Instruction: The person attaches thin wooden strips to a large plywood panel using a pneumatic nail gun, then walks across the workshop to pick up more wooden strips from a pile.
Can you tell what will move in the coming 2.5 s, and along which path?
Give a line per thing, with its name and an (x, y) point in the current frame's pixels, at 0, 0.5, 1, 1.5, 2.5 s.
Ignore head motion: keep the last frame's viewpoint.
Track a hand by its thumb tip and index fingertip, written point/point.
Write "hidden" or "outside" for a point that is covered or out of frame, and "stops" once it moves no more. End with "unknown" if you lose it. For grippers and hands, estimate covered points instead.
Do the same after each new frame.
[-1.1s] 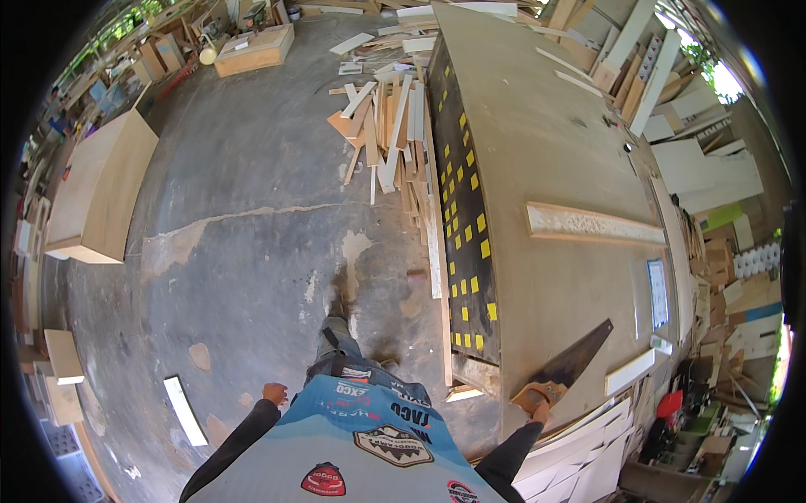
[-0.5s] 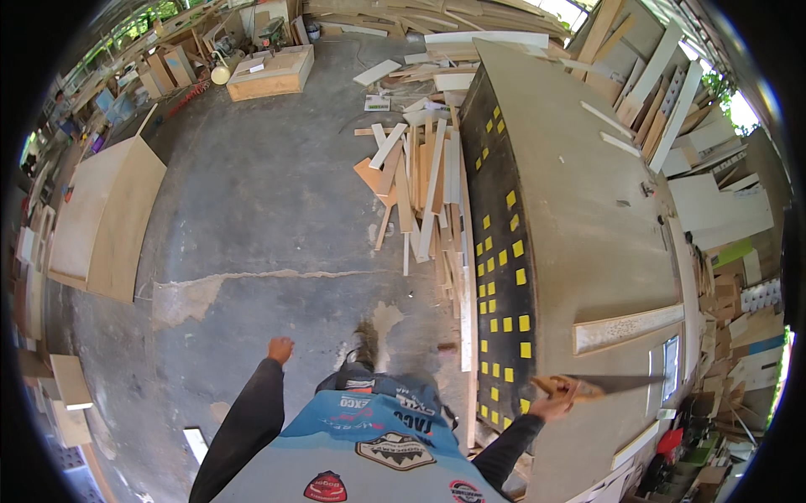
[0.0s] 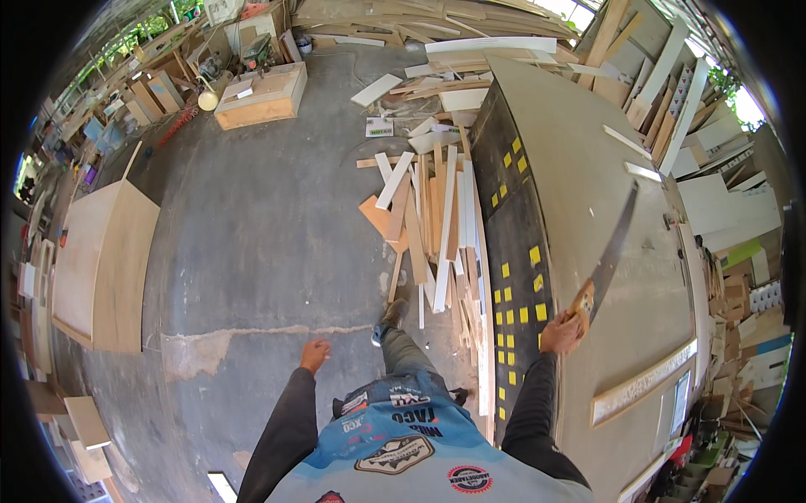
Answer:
hand saw with wooden handle: (604, 269) (563, 168) (564, 141) (588, 166) (591, 166)
white-faced wooden strip: (394, 180) (394, 180) (394, 180) (399, 180) (408, 164)
left hand: (329, 343)/(331, 342) (303, 353)/(306, 356) (341, 239)/(338, 241) (390, 211)/(380, 206) (386, 186)/(407, 193)
right hand: (564, 309)/(577, 312) (547, 200)/(555, 200) (557, 167)/(568, 172) (582, 174)/(589, 182) (581, 175)/(587, 186)

